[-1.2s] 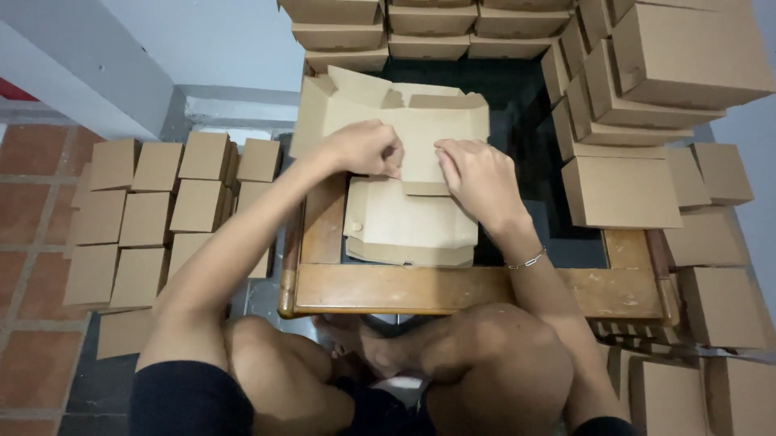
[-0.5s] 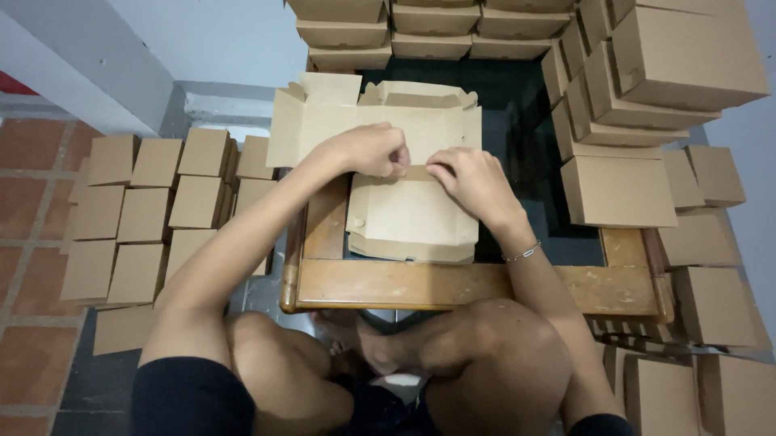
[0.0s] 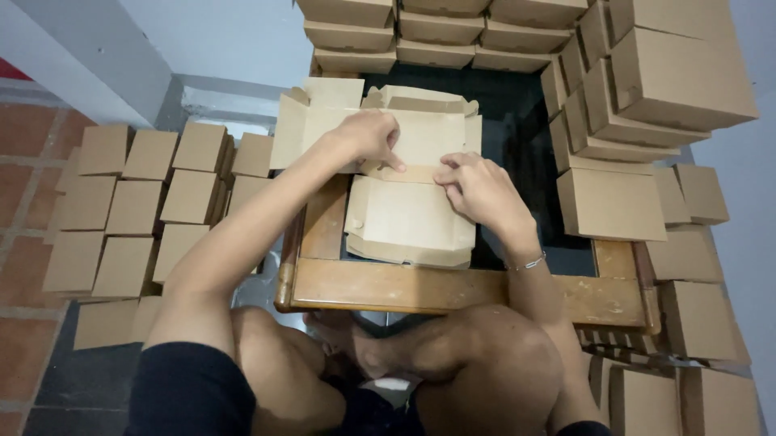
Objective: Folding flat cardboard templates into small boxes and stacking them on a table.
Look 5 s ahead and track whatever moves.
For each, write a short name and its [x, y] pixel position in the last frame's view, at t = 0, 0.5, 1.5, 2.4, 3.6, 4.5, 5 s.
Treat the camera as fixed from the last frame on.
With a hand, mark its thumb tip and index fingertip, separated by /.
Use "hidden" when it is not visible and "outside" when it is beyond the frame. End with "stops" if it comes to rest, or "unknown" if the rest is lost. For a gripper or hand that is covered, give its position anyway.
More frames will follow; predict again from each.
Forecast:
brown cardboard box template: [376, 133] [374, 130] [381, 135] [368, 150] [370, 150] [392, 86] [388, 108]
left hand: [400, 172]/[386, 153] [403, 165]/[385, 153] [430, 175]/[424, 165] [429, 192]/[433, 179] [361, 210]/[371, 169] [393, 75]/[389, 63] [413, 114]/[413, 110]
right hand: [451, 184]/[439, 187] [397, 206]/[400, 183] [456, 199]/[453, 188] [439, 187]/[449, 159] [447, 189]/[443, 159] [512, 114]/[507, 102] [444, 121]/[450, 93]

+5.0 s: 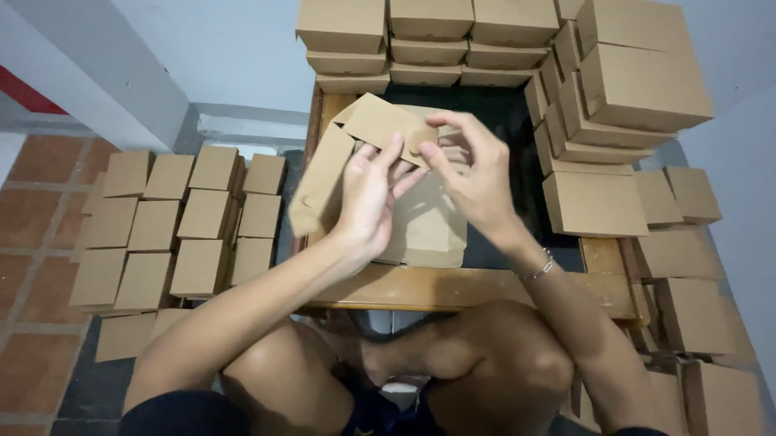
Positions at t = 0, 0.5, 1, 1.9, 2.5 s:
left hand: [396, 138]/[398, 134] [408, 130]/[394, 130] [422, 147]/[419, 150] [427, 147]/[431, 154] [416, 157]/[428, 154]
right hand: [423, 144]/[428, 119] [431, 156]/[437, 121] [436, 158]/[443, 137] [441, 158]/[458, 158] [441, 167]/[454, 159]

